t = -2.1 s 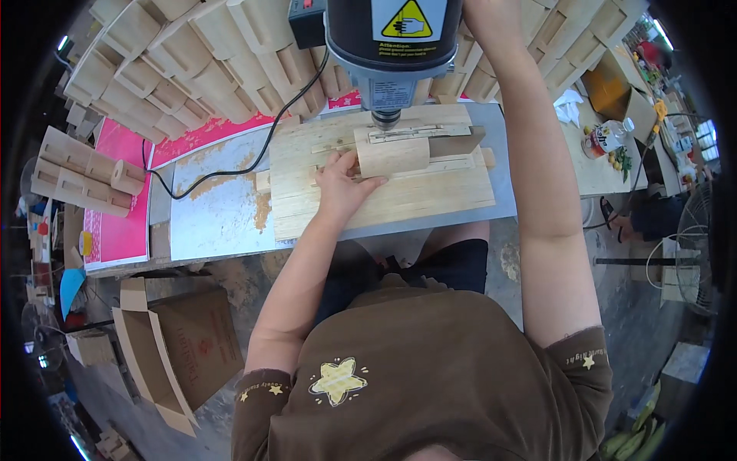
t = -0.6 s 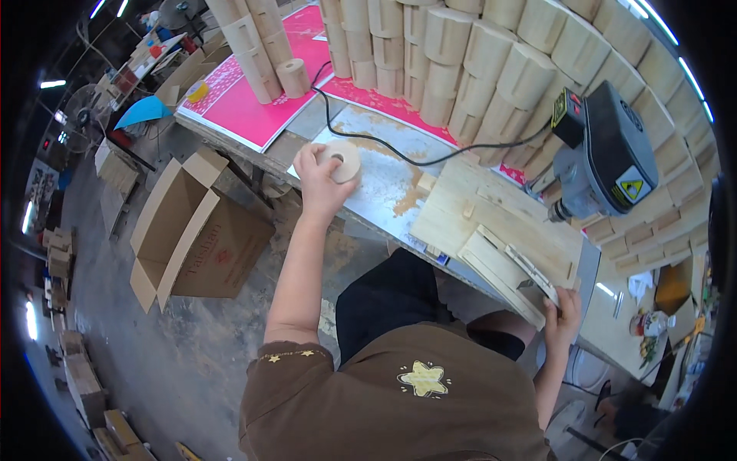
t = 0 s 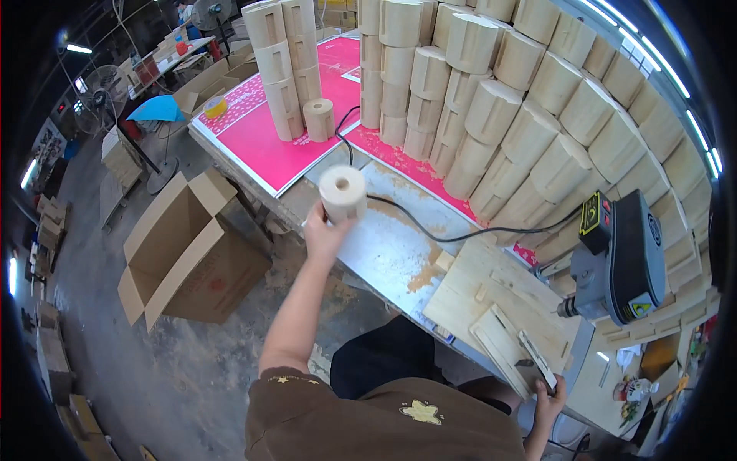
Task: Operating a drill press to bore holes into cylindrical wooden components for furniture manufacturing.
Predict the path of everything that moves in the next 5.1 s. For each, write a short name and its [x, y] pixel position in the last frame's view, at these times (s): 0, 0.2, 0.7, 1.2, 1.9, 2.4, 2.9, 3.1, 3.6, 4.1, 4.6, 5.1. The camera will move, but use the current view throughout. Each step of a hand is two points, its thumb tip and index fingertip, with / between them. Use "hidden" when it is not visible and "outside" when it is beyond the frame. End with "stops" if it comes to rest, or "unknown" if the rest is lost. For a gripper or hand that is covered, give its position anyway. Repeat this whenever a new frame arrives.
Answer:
grooved wooden cylinder: [343, 192] [313, 117] [311, 90] stops
grooved wooden cylinder: [472, 44] [472, 44] [472, 44] [472, 44] [545, 235] [487, 318] [485, 334] [504, 327] [510, 332] [514, 306] stops
wooden drilling jig: [517, 352] [514, 357] [514, 363] [511, 354] [506, 357] [518, 354] [519, 355] [521, 347] [529, 353] [538, 328] stops
drill press feed lever with red knob: hidden hidden hidden hidden [658, 284] [658, 284] [658, 284] [658, 284] [658, 284] [658, 284] [653, 286] [616, 328]
left hand: [351, 217]/[331, 197] [328, 135]/[307, 129] [322, 103]/[299, 99] [465, 63]/[417, 30] [526, 261]/[551, 189] [472, 341]/[499, 296] [471, 354]/[502, 311] [490, 348]/[514, 297] [476, 357]/[495, 313] [484, 319]/[494, 297] stops
right hand: [538, 383]/[546, 379] [538, 389]/[546, 386] [532, 394]/[541, 395] [529, 392]/[537, 389] [528, 386]/[538, 374] [547, 363]/[553, 349] [541, 364]/[547, 349] [544, 361]/[554, 349] [540, 361]/[554, 348] [548, 334]/[561, 322] [659, 266]/[654, 257] [613, 336]/[612, 338]

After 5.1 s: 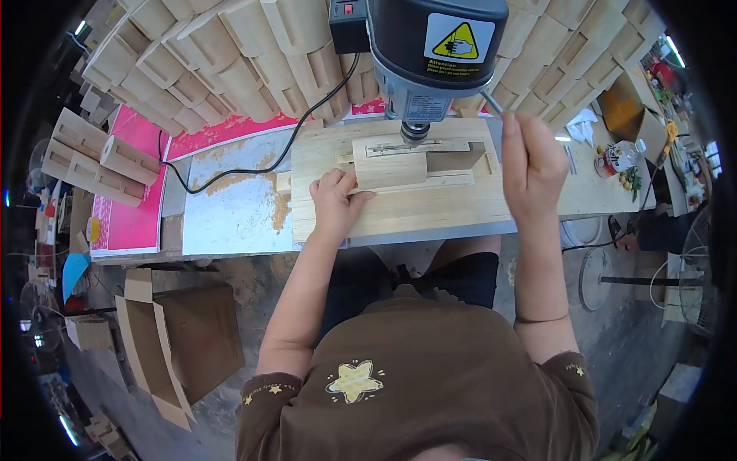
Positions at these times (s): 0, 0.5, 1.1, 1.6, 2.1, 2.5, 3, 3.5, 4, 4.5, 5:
grooved wooden cylinder: [389, 163] [385, 167] [416, 157] [415, 162] [410, 162] [418, 160] [349, 214] [351, 214] [416, 201] [396, 162] [387, 165]
wooden drilling jig: [438, 163] [432, 166] [464, 156] [461, 163] [457, 160] [464, 160] [426, 208] [428, 210] [460, 205] [439, 164] [436, 164]
drill press feed lever with red knob: [496, 106] [475, 127] [503, 46] [485, 125] [502, 69] [513, 16] [513, 16] hidden hidden hidden [514, 21]
left hand: [370, 197]/[363, 175] [367, 199]/[364, 182] [393, 192]/[386, 166] [394, 196]/[385, 170] [393, 197]/[382, 172] [402, 189]/[388, 169] [331, 240]/[318, 226] [330, 199]/[329, 216] [387, 220]/[373, 200] [379, 199]/[361, 167] [368, 200]/[359, 175]
right hand: [506, 119]/[508, 121] [464, 159]/[467, 153] [500, 2]/[503, 16] [480, 154]/[475, 148] [519, 33]/[508, 40] [486, 106]/[483, 93] [475, 202]/[473, 185] [472, 200]/[469, 182] [472, 202]/[474, 181] [451, 163]/[450, 139] [522, 27]/[524, 7]

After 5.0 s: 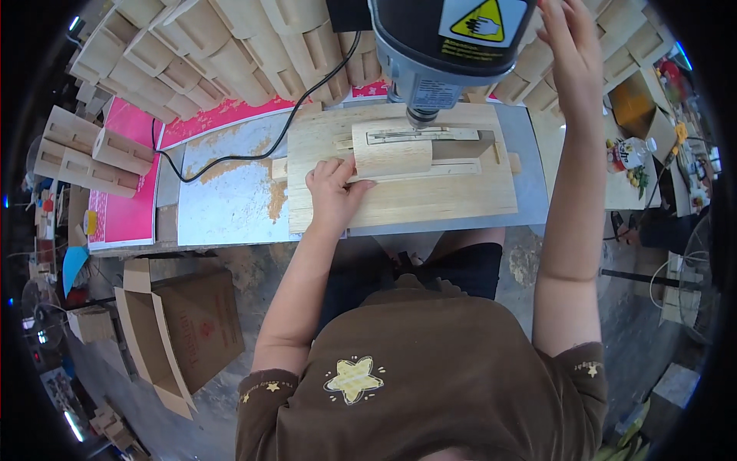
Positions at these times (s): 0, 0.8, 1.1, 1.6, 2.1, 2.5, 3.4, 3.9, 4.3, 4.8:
grooved wooden cylinder: [391, 149] [398, 147] [398, 148] [420, 147] [424, 147] [423, 146] [312, 201] [353, 214] [397, 197] [412, 144]
wooden drilling jig: [443, 150] [449, 151] [449, 150] [469, 148] [470, 150] [473, 149] [423, 202] [424, 212] [445, 203] [456, 149]
drill press feed lever with red knob: [538, 6] [500, 113] [529, 76] [520, 81] [496, 112] [527, 24] hidden hidden hidden hidden
left hand: [370, 186]/[362, 159] [373, 185]/[363, 158] [374, 184]/[365, 158] [394, 182]/[387, 152] [396, 181]/[391, 151] [403, 181]/[389, 151] [284, 191]/[289, 202] [327, 205]/[326, 219] [384, 220]/[368, 198] [395, 196]/[374, 154]
right hand: [545, 12]/outside [479, 146]/[481, 137] [539, 59]/[536, 58] [537, 77]/[537, 84] [485, 145]/[485, 139] outside [471, 191]/[470, 173] [468, 198]/[467, 181] [453, 201]/[452, 180] [462, 154]/[463, 125]

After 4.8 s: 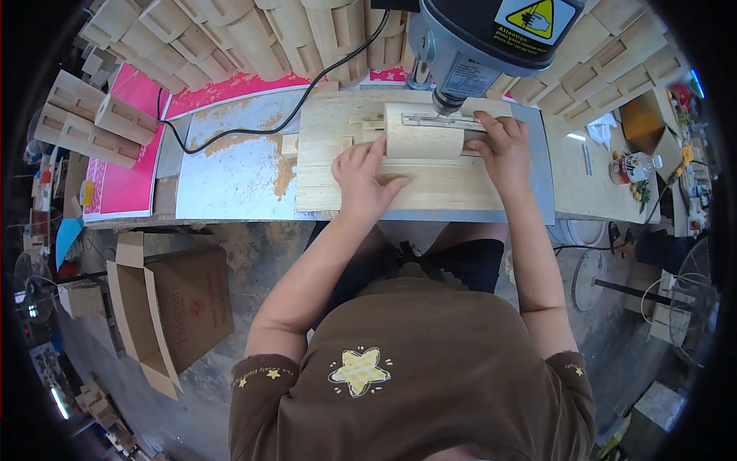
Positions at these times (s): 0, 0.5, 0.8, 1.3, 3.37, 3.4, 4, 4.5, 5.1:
grooved wooden cylinder: [425, 131] [411, 133] [405, 133] [410, 133] [435, 132] [433, 132] [199, 172] [199, 168] [87, 99]
wooden drilling jig: [469, 141] [462, 141] [456, 140] [462, 141] [484, 139] [481, 139] [440, 193] [443, 187] [448, 189]
drill press feed lever with red knob: hidden [573, 25] [553, 65] [519, 105] outside stops
left hand: [404, 183]/[386, 138] [385, 171]/[374, 139] [383, 171]/[374, 140] [385, 170]/[376, 138] [416, 161]/[401, 137] [413, 160]/[399, 137] [209, 183]/[192, 166] [215, 177]/[185, 173] [99, 98]/[84, 109]
right hand: [473, 146]/[477, 117] outside [560, 48]/[558, 49] [495, 136]/[496, 127] [502, 111]/[501, 95] [496, 127]/[495, 109] [493, 195]/[493, 176] [497, 195]/[500, 179] [498, 205]/[502, 192]

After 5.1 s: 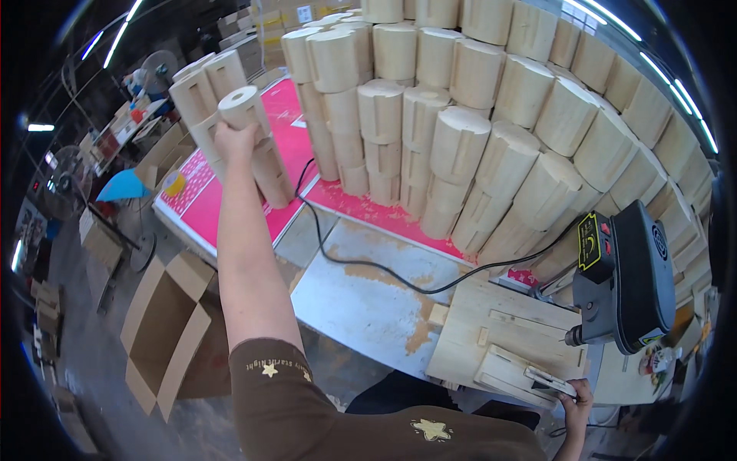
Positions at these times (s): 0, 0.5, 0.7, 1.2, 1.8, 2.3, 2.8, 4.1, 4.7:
grooved wooden cylinder: hidden hidden hidden hidden hidden hidden hidden outside [470, 366]
wooden drilling jig: [527, 379] [520, 381] [517, 378] [518, 380] [519, 381] [517, 381] [513, 381] [517, 377] [521, 371]
left hand: [254, 123]/[231, 119] [272, 127]/[230, 126] [379, 54]/[332, 30] [543, 31]/outside [543, 42]/[520, 6] [538, 28]/[526, 1] [537, 36]/[520, 4] outside [468, 371]/[467, 340]
right hand: [559, 397]/[565, 388] [551, 400]/[559, 387] [548, 398]/[557, 385] [541, 399]/[552, 385] [540, 399]/[551, 385] [538, 399]/[549, 386] [542, 397]/[548, 383] [540, 397]/[552, 383] [554, 377]/[560, 360]

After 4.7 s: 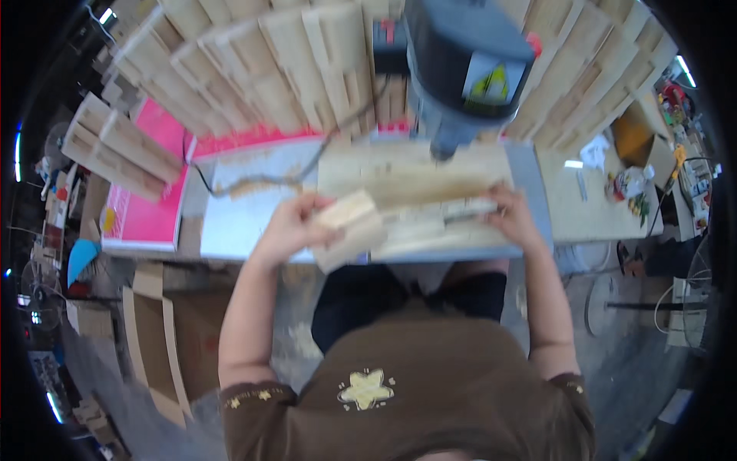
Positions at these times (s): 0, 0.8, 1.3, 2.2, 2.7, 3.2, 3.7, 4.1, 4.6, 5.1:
grooved wooden cylinder: [347, 229] [381, 227] [416, 219] [418, 188] [412, 186] [394, 189] [393, 184] [414, 187] [432, 183] [412, 184]
wooden drilling jig: [435, 225] [447, 227] [458, 225] [463, 190] [460, 188] [432, 190] [427, 188] [460, 185] [475, 184] [482, 176]
drill press feed lever with red knob: [533, 46] hidden hidden hidden [527, 112] [509, 153] [504, 152] [482, 71] [517, 137] [493, 152]
left hand: [340, 233]/[336, 205] [358, 199]/[355, 194] [373, 205]/[372, 187] [399, 220]/[389, 191] [393, 217]/[388, 197] [385, 216]/[384, 200] [383, 213]/[382, 197] [407, 215]/[397, 200] [415, 213]/[406, 188] [406, 213]/[402, 197]
right hand: [479, 222]/[476, 200] [477, 223]/[473, 202] [475, 227]/[472, 206] [496, 158]/[503, 131] [535, 94]/[537, 95] [487, 190]/[494, 183] [480, 183]/[489, 180] [496, 35]/[492, 44] [513, 157]/[514, 158] [473, 186]/[479, 179]

